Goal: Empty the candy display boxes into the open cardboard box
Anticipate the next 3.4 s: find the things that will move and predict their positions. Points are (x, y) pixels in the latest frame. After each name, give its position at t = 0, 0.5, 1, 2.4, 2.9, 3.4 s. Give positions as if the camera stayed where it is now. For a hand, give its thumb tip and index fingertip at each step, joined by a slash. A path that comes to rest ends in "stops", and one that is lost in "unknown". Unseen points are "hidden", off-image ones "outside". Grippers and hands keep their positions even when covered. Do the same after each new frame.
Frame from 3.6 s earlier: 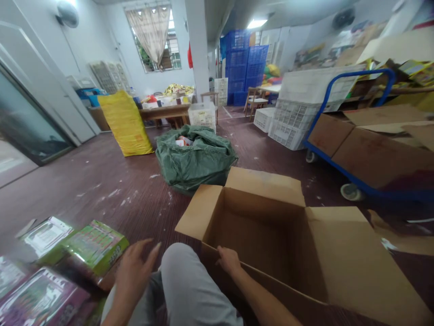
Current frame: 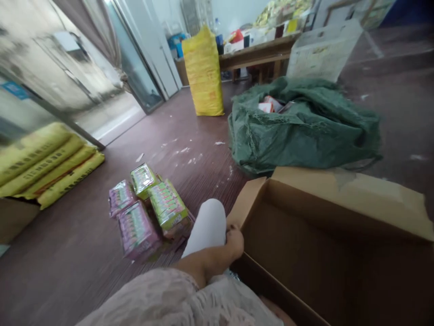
large open cardboard box: (325, 254) (301, 274) stops
green candy display box: (168, 206) (165, 203) (158, 213) (266, 235) (295, 216) (307, 225)
left hand: (232, 234)/(232, 227) (181, 193)/(162, 190) (156, 203)/(151, 192) unknown

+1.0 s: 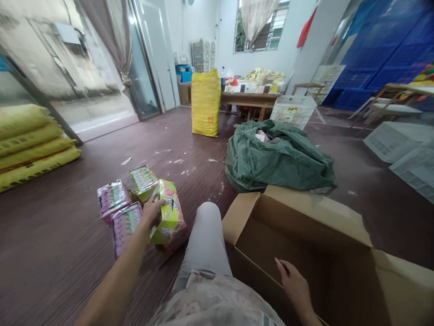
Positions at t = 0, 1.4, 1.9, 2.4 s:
green candy display box: (166, 213) (288, 223) (295, 219) (304, 227)
right hand: (275, 256)/(274, 261) (317, 193)/(318, 206) (325, 217)/(334, 230) (402, 251)/(372, 248)

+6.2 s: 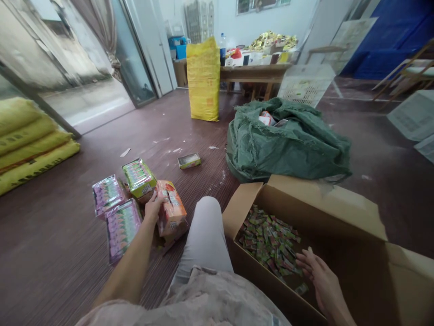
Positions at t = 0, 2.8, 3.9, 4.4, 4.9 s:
orange-red candy display box: hidden (321, 231) (220, 152) (210, 174) (210, 174)
right hand: (302, 248)/(301, 251) (392, 248)/(377, 239) (350, 246)/(340, 240) (317, 248)/(317, 248) (283, 232)/(283, 229)

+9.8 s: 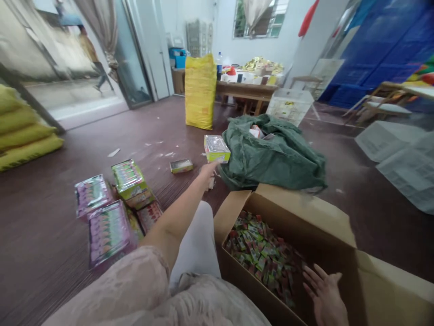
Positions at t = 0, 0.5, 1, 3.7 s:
purple candy display box: (109, 233) (115, 232) (148, 209) (307, 247)
right hand: (329, 270)/(312, 267) (292, 254)/(287, 260) unknown

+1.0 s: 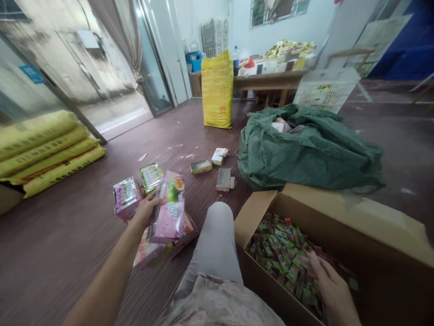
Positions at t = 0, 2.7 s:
purple candy display box: (169, 208) (351, 262)

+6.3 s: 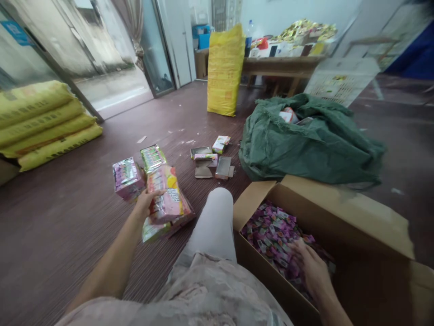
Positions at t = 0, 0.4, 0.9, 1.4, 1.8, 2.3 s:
pink and yellow candy display box: (165, 194) (286, 211) (308, 239) (312, 235) (331, 227) (343, 217)
left hand: (170, 187)/(163, 184) (285, 201)/(296, 193) unknown
right hand: (293, 239)/(291, 242) (326, 195)/(301, 194) (350, 229)/(339, 222) (400, 257)/(386, 255) outside/(401, 256) (375, 254)/(378, 242)

